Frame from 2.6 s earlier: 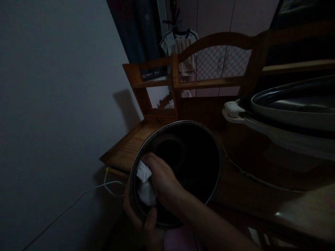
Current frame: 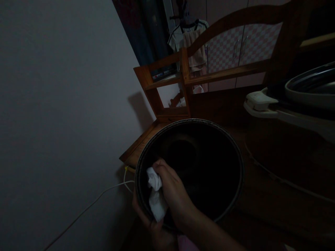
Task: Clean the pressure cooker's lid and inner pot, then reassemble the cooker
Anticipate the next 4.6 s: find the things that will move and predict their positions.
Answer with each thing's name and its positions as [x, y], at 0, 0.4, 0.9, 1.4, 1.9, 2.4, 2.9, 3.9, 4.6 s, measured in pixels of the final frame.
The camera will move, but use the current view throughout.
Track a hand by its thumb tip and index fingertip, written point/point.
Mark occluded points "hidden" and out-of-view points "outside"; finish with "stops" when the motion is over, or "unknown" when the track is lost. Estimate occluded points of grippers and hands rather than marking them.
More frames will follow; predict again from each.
white paper tissue: [156, 192] [156, 189] [209, 145] [235, 154] hidden hidden hidden hidden hidden
right hand: [156, 167]/[156, 175] [156, 164]/[154, 170] [203, 123]/[192, 130] [214, 141]/[198, 140] [212, 155]/[207, 147] [228, 159]/[216, 152] [228, 169]/[223, 166] [219, 196]/[219, 195] [208, 207]/[208, 201]

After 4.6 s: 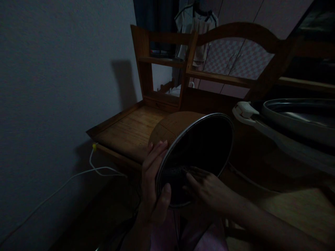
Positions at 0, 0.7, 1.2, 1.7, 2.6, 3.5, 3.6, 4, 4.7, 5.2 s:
black inner cooker pot: [191, 156] [192, 156] [194, 158] [185, 156] [186, 158] [186, 157] [186, 157] [185, 157] [184, 154] [184, 152]
white paper tissue: hidden [202, 174] [182, 157] [157, 168] [173, 146] [184, 159] [185, 159] [183, 158] [199, 144] [175, 126]
left hand: [171, 183]/[165, 151] [180, 183]/[169, 154] [174, 184]/[167, 152] [159, 181]/[141, 154] [162, 179]/[146, 154] [160, 177]/[145, 151] [161, 177]/[145, 151] [159, 176]/[140, 151] [162, 169]/[147, 146] [159, 169]/[142, 144]
right hand: [184, 189]/[184, 184] [200, 169]/[196, 167] [184, 146]/[181, 150] [169, 181]/[154, 179] [181, 142]/[179, 140] [191, 147]/[188, 149] [187, 151]/[188, 149] [189, 149]/[186, 151] [199, 141]/[194, 150] [176, 140]/[166, 124]

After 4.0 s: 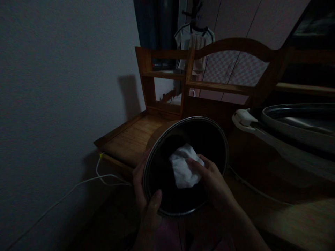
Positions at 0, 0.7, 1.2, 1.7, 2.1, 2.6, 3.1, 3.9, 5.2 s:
white paper tissue: [185, 167] [200, 153] [176, 135] [174, 140] [160, 155] [172, 162] [160, 145] [165, 139] [189, 139]
left hand: [160, 186]/[142, 161] [163, 179]/[149, 157] [160, 179]/[144, 154] [167, 183]/[153, 157] [157, 178]/[142, 155] [154, 179]/[139, 157] [153, 176]/[139, 154] [158, 180]/[144, 156] [156, 178]/[140, 155]
right hand: [189, 158]/[188, 160] [199, 150]/[195, 158] [178, 149]/[167, 133] [169, 153]/[161, 144] [167, 171]/[154, 162] [182, 176]/[175, 173] [175, 155]/[170, 158] [170, 156]/[161, 149] [192, 149]/[180, 136]

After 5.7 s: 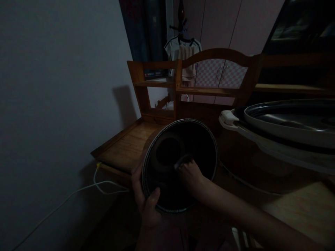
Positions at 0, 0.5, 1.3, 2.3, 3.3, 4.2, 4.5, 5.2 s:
black inner cooker pot: [180, 165] [181, 166] [179, 167] [181, 165] [174, 161] [178, 164] [177, 162] [180, 165]
white paper tissue: [183, 162] [168, 178] [160, 169] [169, 142] [158, 159] [162, 151] [163, 149] [166, 142]
left hand: [158, 185]/[142, 162] [160, 186]/[143, 163] [158, 187]/[142, 166] [160, 185]/[145, 161] [149, 178]/[136, 159] [151, 180]/[139, 160] [151, 179]/[137, 158] [150, 179]/[137, 157]
right hand: [181, 176]/[177, 171] [174, 194]/[170, 190] [165, 173]/[159, 169] [170, 155]/[162, 143] [163, 171]/[149, 162] unknown

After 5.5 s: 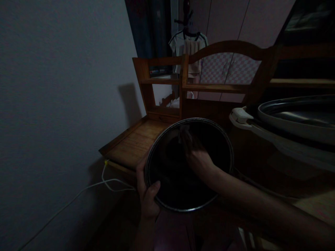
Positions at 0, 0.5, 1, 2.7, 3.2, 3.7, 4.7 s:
black inner cooker pot: [188, 164] [189, 163] [191, 165] [195, 169] [189, 166] [187, 165] [192, 167]
white paper tissue: [184, 135] [188, 137] [195, 150] [168, 166] [174, 146] [184, 145] [197, 166]
left hand: [158, 178]/[143, 156] [160, 179]/[145, 156] [164, 182]/[149, 158] [171, 189]/[160, 164] [161, 182]/[146, 158] [161, 183]/[145, 159] [165, 183]/[153, 159]
right hand: [191, 150]/[179, 135] [195, 154]/[183, 138] [195, 168]/[191, 166] [176, 176]/[173, 177] [176, 150]/[177, 152] [186, 155]/[183, 151] [197, 162]/[196, 154]

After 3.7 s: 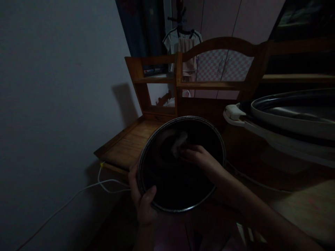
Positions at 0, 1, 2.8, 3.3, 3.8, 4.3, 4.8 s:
white paper tissue: [178, 144] [191, 165] [173, 143] [165, 146] [178, 143] [163, 145] [164, 159]
left hand: [155, 183]/[139, 160] [159, 183]/[145, 160] [159, 183]/[144, 162] [153, 180]/[138, 161] [152, 180]/[138, 160] [154, 185]/[139, 162] [149, 178]/[136, 160]
right hand: [181, 154]/[178, 150] [191, 161]/[191, 153] [172, 153]/[164, 151] [170, 167]/[157, 154] [179, 164]/[172, 147] [163, 166]/[159, 145] [169, 184]/[167, 162]

